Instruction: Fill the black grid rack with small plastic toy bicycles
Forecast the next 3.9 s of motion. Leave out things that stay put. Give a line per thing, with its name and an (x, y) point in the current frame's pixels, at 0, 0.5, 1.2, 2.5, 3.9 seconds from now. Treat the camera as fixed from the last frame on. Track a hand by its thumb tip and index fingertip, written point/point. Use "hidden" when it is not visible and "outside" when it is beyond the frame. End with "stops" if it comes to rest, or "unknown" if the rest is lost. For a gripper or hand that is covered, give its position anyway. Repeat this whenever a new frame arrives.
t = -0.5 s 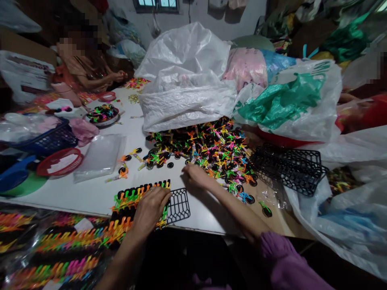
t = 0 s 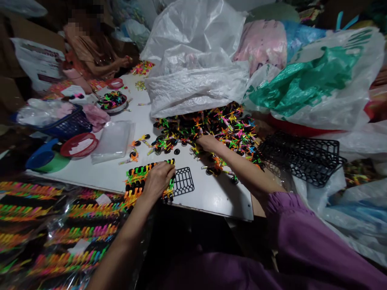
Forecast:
yellow toy bicycle: (196, 149) (190, 160) (178, 180) hidden hidden
green toy bicycle: hidden hidden hidden (195, 160) (185, 164)
left hand: (175, 169)/(175, 170) (175, 185)/(178, 180) (182, 188)/(182, 186) (177, 175)/(176, 175) (185, 171)/(175, 165)

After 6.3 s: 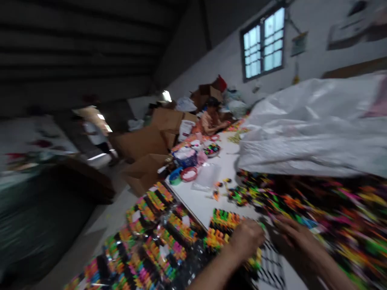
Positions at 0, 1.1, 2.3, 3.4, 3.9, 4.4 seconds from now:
black grid rack: (245, 246) (235, 241) (235, 240) (231, 242) (233, 243) (234, 244)
pink toy bicycle: hidden (295, 247) (285, 257) (265, 253) stops
green toy bicycle: hidden hidden hidden (267, 203) (291, 246) (284, 242)
left hand: (262, 239)/(260, 243) (256, 237)/(256, 237) (250, 258)/(250, 251) (249, 272)/(260, 271) (254, 276)/(260, 271) (257, 275)/(262, 269)
right hand: (277, 220)/(273, 221) (292, 260)/(295, 260) (272, 272)/(267, 265) (273, 219)/(266, 214) (291, 271)/(287, 264) (274, 254)/(271, 250)

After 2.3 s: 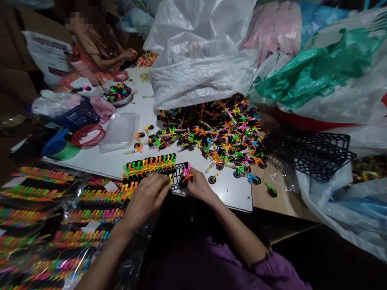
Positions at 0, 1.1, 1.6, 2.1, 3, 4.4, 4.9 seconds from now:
pink toy bicycle: (186, 172) (171, 178) stops
green toy bicycle: hidden (179, 134) (196, 159) (191, 159) (177, 157) (171, 153) (171, 153)
green toy bicycle: hidden hidden hidden hidden hidden (190, 163) (186, 173)
left hand: (169, 183)/(169, 178) (170, 192)/(178, 186) (174, 192)/(178, 186) (175, 190)/(179, 184) (180, 166)/(180, 168) (175, 164)/(174, 166) (172, 159)/(173, 156)
right hand: (187, 180)/(184, 178) (188, 146)/(183, 144) (198, 172)/(197, 169) (189, 169)/(187, 167) (182, 169)/(181, 168) (195, 167)/(197, 166) (184, 177)/(181, 175)

